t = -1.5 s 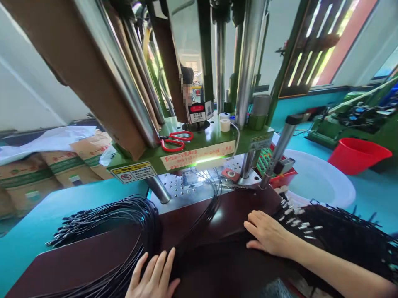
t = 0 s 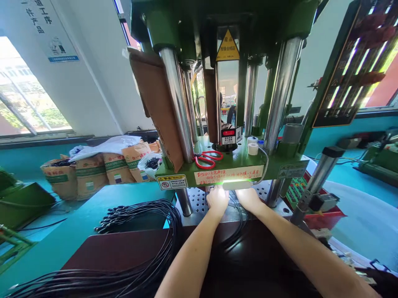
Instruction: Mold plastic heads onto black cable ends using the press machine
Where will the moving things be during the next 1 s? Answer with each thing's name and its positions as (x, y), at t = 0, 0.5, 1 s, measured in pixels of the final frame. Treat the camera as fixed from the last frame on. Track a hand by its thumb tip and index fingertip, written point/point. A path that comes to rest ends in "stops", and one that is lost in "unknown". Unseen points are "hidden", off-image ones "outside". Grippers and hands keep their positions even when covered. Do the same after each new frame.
right hand: (239, 191)/(236, 191) (235, 189)/(230, 187) (230, 187)/(225, 187)

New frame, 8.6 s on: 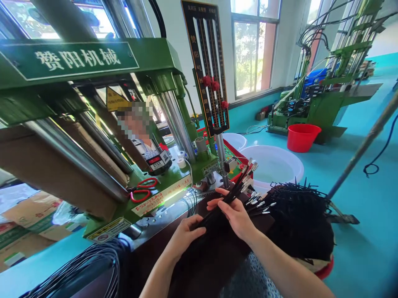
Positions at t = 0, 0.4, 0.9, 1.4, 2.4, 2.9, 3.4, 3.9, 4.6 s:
metal cable jig bar: hidden hidden hidden hidden hidden hidden hidden (210, 194) (232, 218)
bunch of black cables: (219, 210) (211, 214) (214, 210) (224, 196) (230, 198) (246, 210) (247, 244) (217, 243) (223, 240)
left hand: (208, 229)/(206, 229) (195, 223)/(195, 227) (208, 223)/(207, 225) (225, 198)/(221, 202) (226, 196)/(226, 206) (252, 216)/(255, 225) (244, 231)/(258, 242) (221, 225)/(225, 231) (235, 226)/(231, 236)
right hand: (221, 201)/(218, 189) (220, 221)/(223, 226) (222, 192)/(219, 191) (227, 191)/(227, 191) (245, 176)/(241, 173) (239, 191)/(234, 201) (223, 215)/(213, 222) (213, 198)/(208, 195) (239, 220)/(231, 211)

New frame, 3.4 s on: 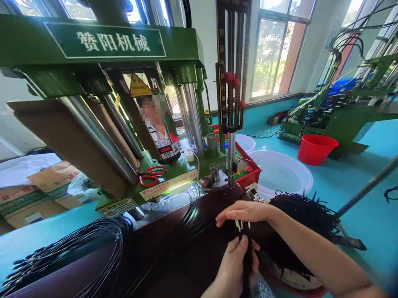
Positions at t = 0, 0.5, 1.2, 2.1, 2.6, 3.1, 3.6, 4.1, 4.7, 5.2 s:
metal cable jig bar: hidden (214, 191) (234, 218) (233, 214) (227, 215) (229, 216) (229, 217) (227, 217) stops
bunch of black cables: (246, 247) (215, 239) (222, 238) (222, 235) (222, 236) (220, 235) (219, 238) (219, 241) (219, 242) (218, 247)
left hand: (245, 233)/(257, 247) (221, 223)/(224, 229) (236, 227)/(230, 235) (233, 224)/(227, 231) (234, 227)/(229, 236) (224, 221)/(223, 227) (227, 221)/(223, 231) (217, 219)/(219, 226) (220, 222)/(218, 230) (200, 217)/(205, 224)
right hand: (226, 214)/(215, 219) (216, 196)/(211, 192) (240, 221)/(232, 212) (241, 219)/(234, 211) (237, 226)/(231, 215) (238, 224)/(232, 215) (238, 225)/(231, 216) stops

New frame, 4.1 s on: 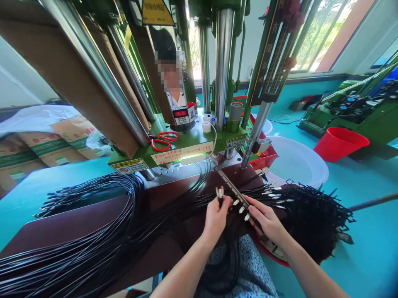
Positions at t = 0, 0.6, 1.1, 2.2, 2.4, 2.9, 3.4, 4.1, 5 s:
metal cable jig bar: (238, 195) (237, 197) (236, 196) (233, 198) (231, 199) (227, 202) (236, 188) (219, 181) (216, 182)
bunch of black cables: (228, 215) (228, 217) (226, 221) (226, 223) (224, 223) (223, 226) (230, 214) (220, 201) (217, 201)
left hand: (229, 196)/(229, 203) (231, 199)/(227, 205) (212, 191)/(215, 198) (207, 192)/(210, 198) (214, 196)/(214, 209) (213, 195)/(211, 208) (212, 212)/(216, 213) (186, 175)/(188, 179) (190, 176)/(191, 180)
right hand: (249, 206)/(241, 195) (249, 207)/(240, 197) (249, 208)/(240, 198) (249, 210)/(240, 200) (248, 211)/(238, 201) (244, 217)/(235, 204) (254, 197)/(248, 191) (226, 172)/(222, 172) (227, 172)/(223, 174)

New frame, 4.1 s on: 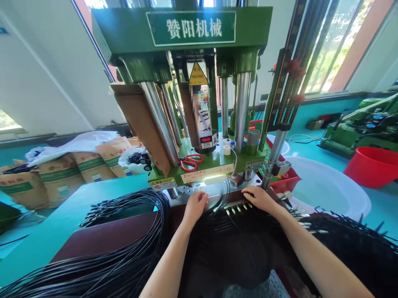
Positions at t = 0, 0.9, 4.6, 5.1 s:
bunch of black cables: (222, 197) (222, 197) (221, 183) hidden
left hand: (208, 195)/(209, 199) (210, 196)/(211, 200) (226, 178)/(230, 181) unknown
right hand: (246, 194)/(241, 193) (247, 194)/(242, 196) (224, 156)/(223, 159) (236, 166)/(235, 169)

